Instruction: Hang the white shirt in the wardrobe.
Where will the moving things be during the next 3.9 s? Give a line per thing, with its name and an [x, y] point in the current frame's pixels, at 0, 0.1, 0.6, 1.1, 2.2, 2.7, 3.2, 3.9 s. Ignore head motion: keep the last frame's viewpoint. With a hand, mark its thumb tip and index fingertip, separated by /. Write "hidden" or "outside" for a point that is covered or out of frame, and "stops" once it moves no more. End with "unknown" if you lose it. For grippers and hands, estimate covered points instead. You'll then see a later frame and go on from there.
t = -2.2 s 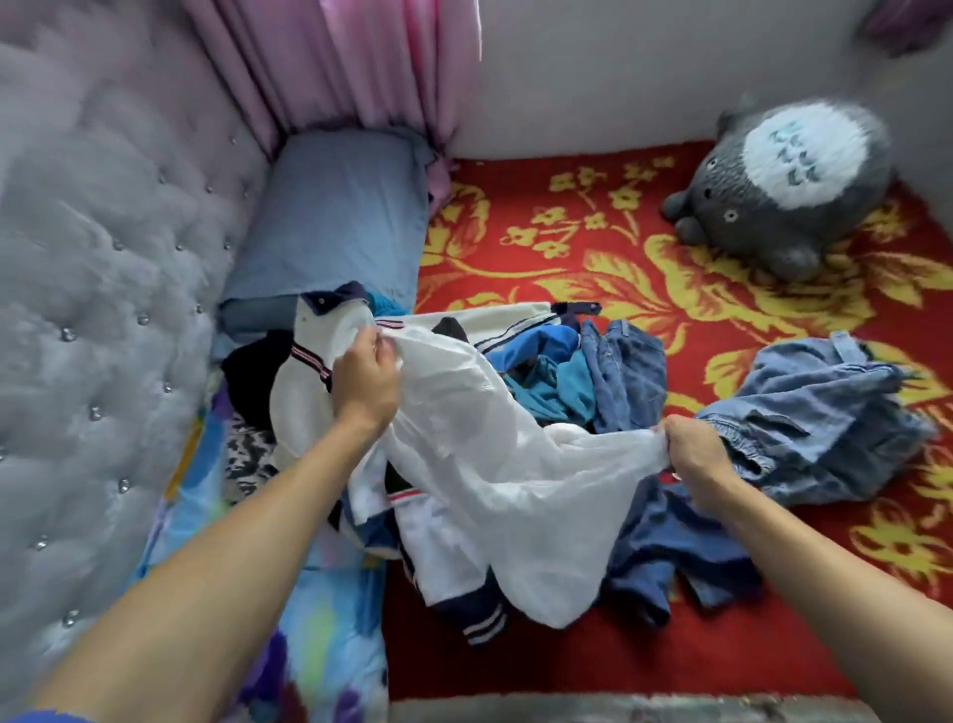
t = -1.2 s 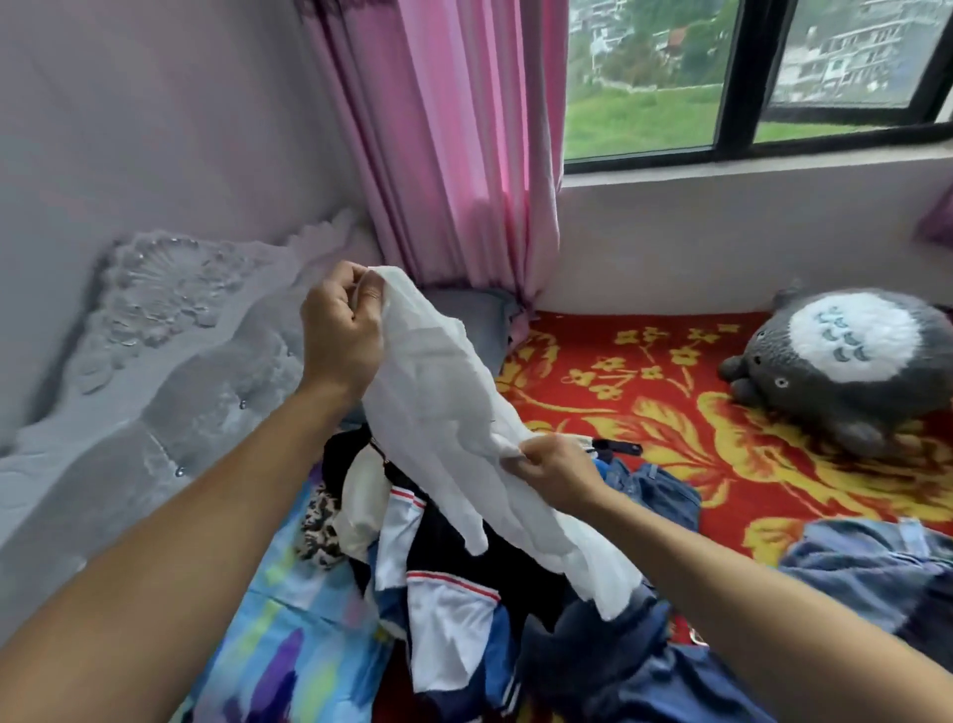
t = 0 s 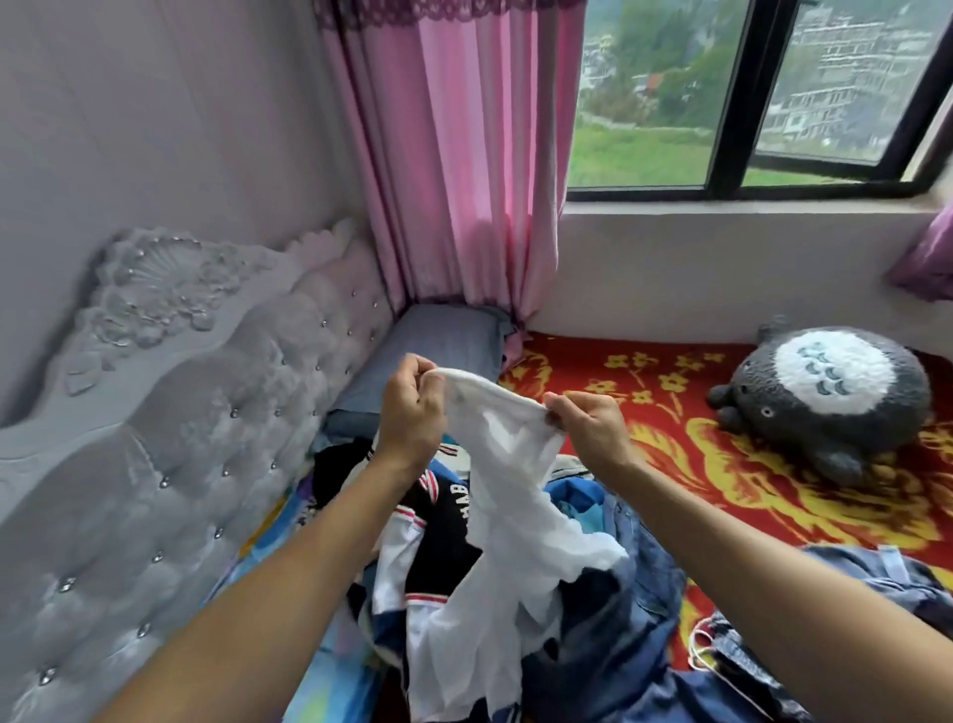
white shirt: [506, 537] [488, 522] [375, 489] outside hidden hidden hidden hidden
left hand: [433, 374]/[438, 382] [388, 340]/[400, 345] [300, 371]/[259, 329] outside unknown
right hand: [544, 396]/[545, 426] [510, 394]/[513, 409] [410, 309]/[438, 329] [280, 611]/[313, 603] unknown

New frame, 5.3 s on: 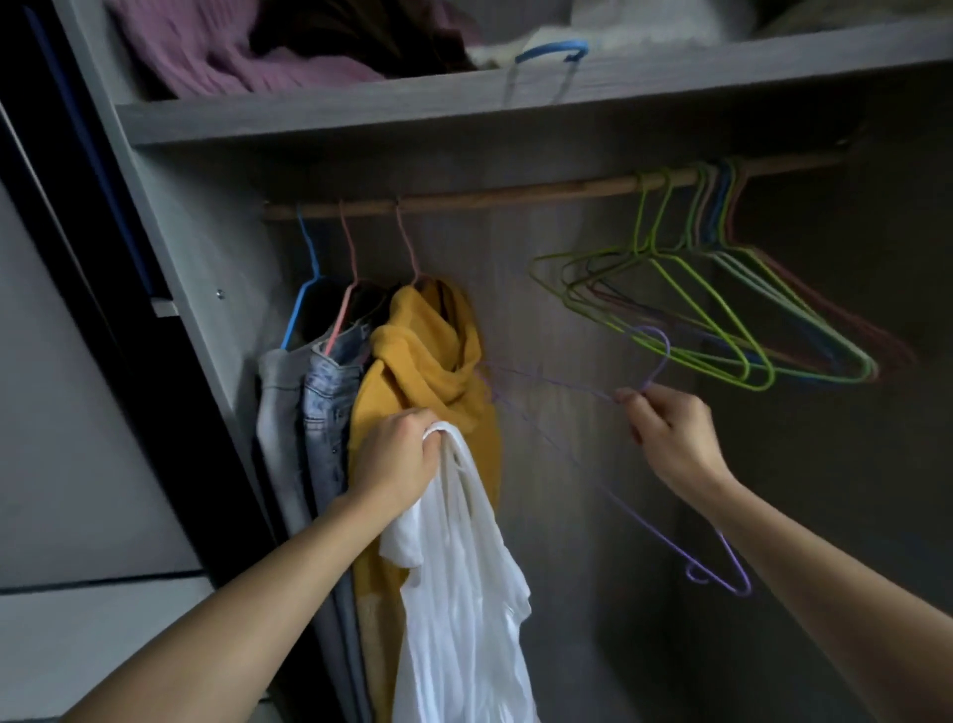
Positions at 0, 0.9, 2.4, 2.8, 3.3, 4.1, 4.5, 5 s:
white shirt: [459, 596] outside outside outside outside [574, 514] [538, 433] [530, 441]
purple hanger: [633, 455] [670, 609] [494, 543] [494, 569] [567, 536] [528, 367] [505, 319] [507, 256]
yellow hoodie: [420, 417] [420, 417] [420, 417] [420, 417] [420, 417] [423, 459] [376, 445] [396, 442]
left hand: [436, 428]/[435, 439] [564, 542]/[538, 535] [414, 510]/[413, 505] [476, 499]/[424, 561] [466, 477]/[452, 506] [419, 377]/[418, 361] [340, 375]/[362, 347] [366, 368]/[386, 347]
right hand: [626, 392]/[632, 432] [652, 522]/[643, 562] [572, 525]/[590, 527] [551, 525]/[620, 576] [668, 489]/[645, 522] [555, 327]/[562, 342] [544, 284]/[549, 294] [532, 237]/[532, 256]

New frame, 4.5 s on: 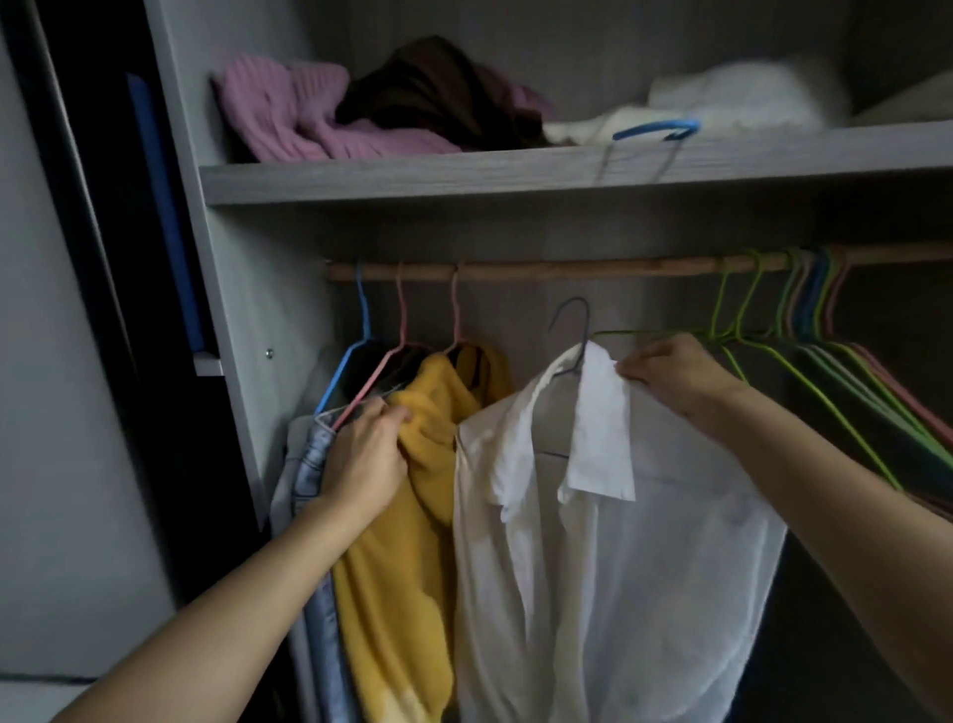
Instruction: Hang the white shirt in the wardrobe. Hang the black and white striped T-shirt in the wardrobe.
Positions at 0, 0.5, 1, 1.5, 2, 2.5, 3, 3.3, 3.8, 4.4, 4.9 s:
white shirt: [610, 552] [647, 571] [552, 593] [521, 545] stops
purple hanger: [569, 402] [578, 335] [503, 314] hidden hidden hidden hidden hidden hidden hidden hidden
yellow hoodie: [410, 529] [426, 531] [388, 577] [427, 548] stops
left hand: [382, 450]/[408, 419] [412, 446]/[435, 424] [399, 458]/[417, 432] [804, 640]/[791, 621] unknown
right hand: [617, 367]/[621, 379] [608, 317]/[607, 337] [518, 366]/[519, 383] outside unknown

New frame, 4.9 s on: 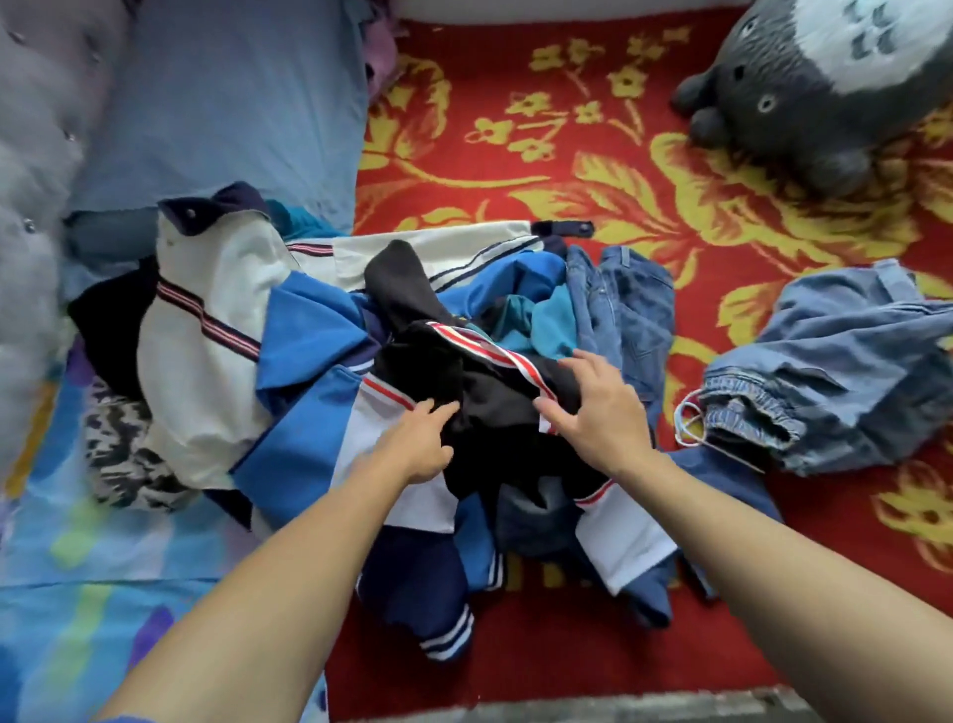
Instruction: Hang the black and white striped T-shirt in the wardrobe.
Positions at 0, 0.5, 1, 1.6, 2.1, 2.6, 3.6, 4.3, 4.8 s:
black T-shirt with white sleeves and striped trim: [499, 425] [575, 463] [721, 485] hidden hidden hidden hidden hidden hidden
left hand: [447, 448]/[452, 398] [521, 430]/[539, 399] [542, 417]/[541, 417] unknown
right hand: [546, 400]/[565, 364] [716, 428]/[682, 424] outside/[931, 316] unknown

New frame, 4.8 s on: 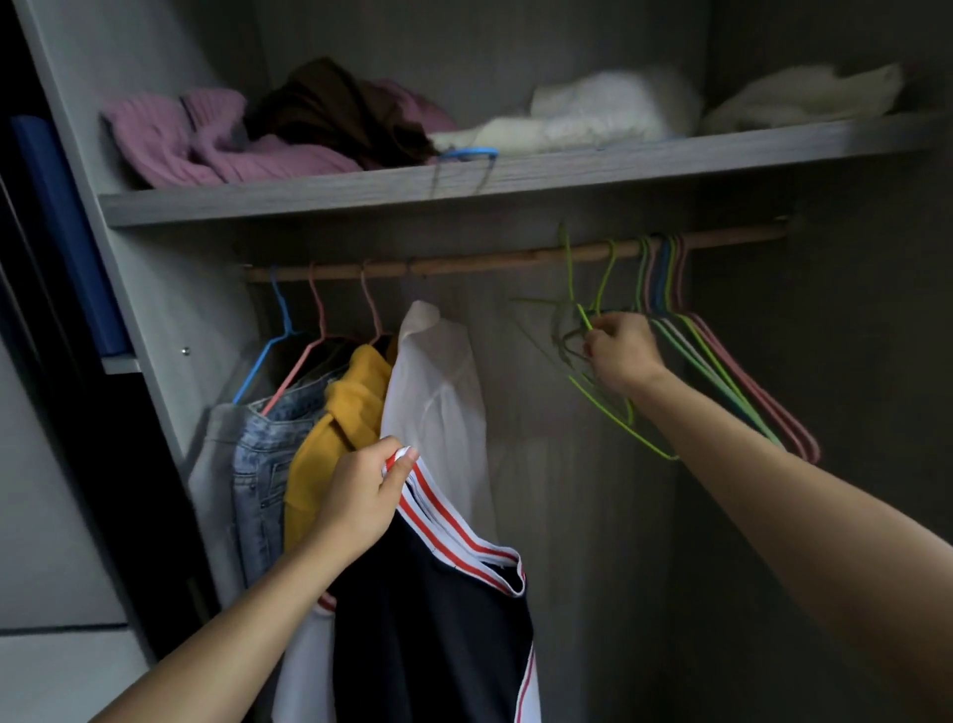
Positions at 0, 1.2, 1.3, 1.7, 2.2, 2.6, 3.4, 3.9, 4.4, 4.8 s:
black T-shirt with white sleeves and striped trim: [432, 626] outside outside outside outside outside outside outside outside outside
lime green hanger: [588, 358] [637, 621] [653, 616] [601, 652] [530, 609] [509, 553] [458, 581] [465, 564] [474, 571] [440, 596]
left hand: [415, 448]/[387, 483] [396, 516]/[361, 558] [391, 508]/[360, 552] [482, 524]/[433, 566] [467, 541]/[416, 568] [438, 504]/[393, 545] [394, 558]/[367, 584] [324, 540]/[292, 595] [381, 545]/[378, 555] [341, 561]/[341, 557]
right hand: [589, 331]/[584, 330] [613, 553]/[622, 593] [637, 550]/[644, 590] [559, 584]/[577, 615] [554, 571]/[567, 548] outside [588, 560]/[585, 528] [578, 555]/[590, 576] [606, 633]/[608, 575] [635, 668]/[629, 668]

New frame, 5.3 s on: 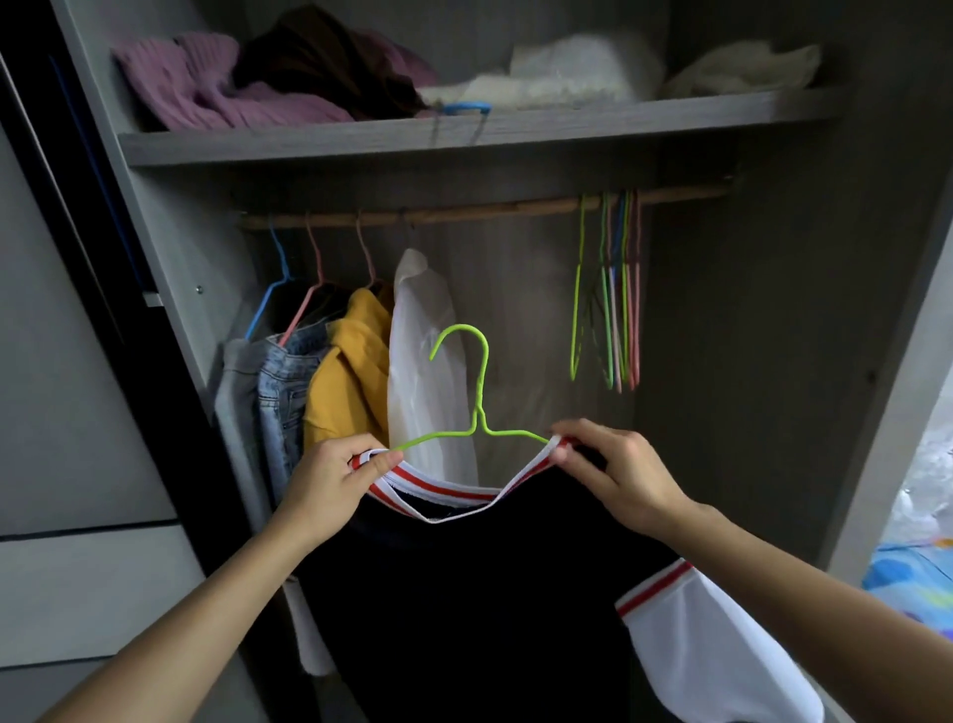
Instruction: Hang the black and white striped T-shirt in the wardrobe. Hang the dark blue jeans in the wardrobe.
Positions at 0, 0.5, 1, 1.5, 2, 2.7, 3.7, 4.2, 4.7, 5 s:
black T-shirt with white sleeves and striped trim: [484, 611] [585, 560] [519, 417] [464, 429] [447, 468] hidden hidden hidden hidden hidden
lime green hanger: [479, 455] [585, 403] [501, 272] [452, 279] [446, 295] hidden hidden hidden hidden hidden
yellow hoodie: [348, 380] [348, 380] [350, 455] [349, 443] [348, 437] hidden hidden hidden hidden hidden
left hand: [400, 454]/[380, 474] [393, 420]/[387, 436] [390, 389]/[384, 367] [386, 366]/[384, 359] [488, 396]/[486, 400] outside outside outside outside outside
right hand: [556, 444]/[548, 437] [660, 413]/[664, 435] [509, 284]/[510, 301] [443, 294]/[449, 307] [539, 347]/[541, 354] outside outside outside outside outside

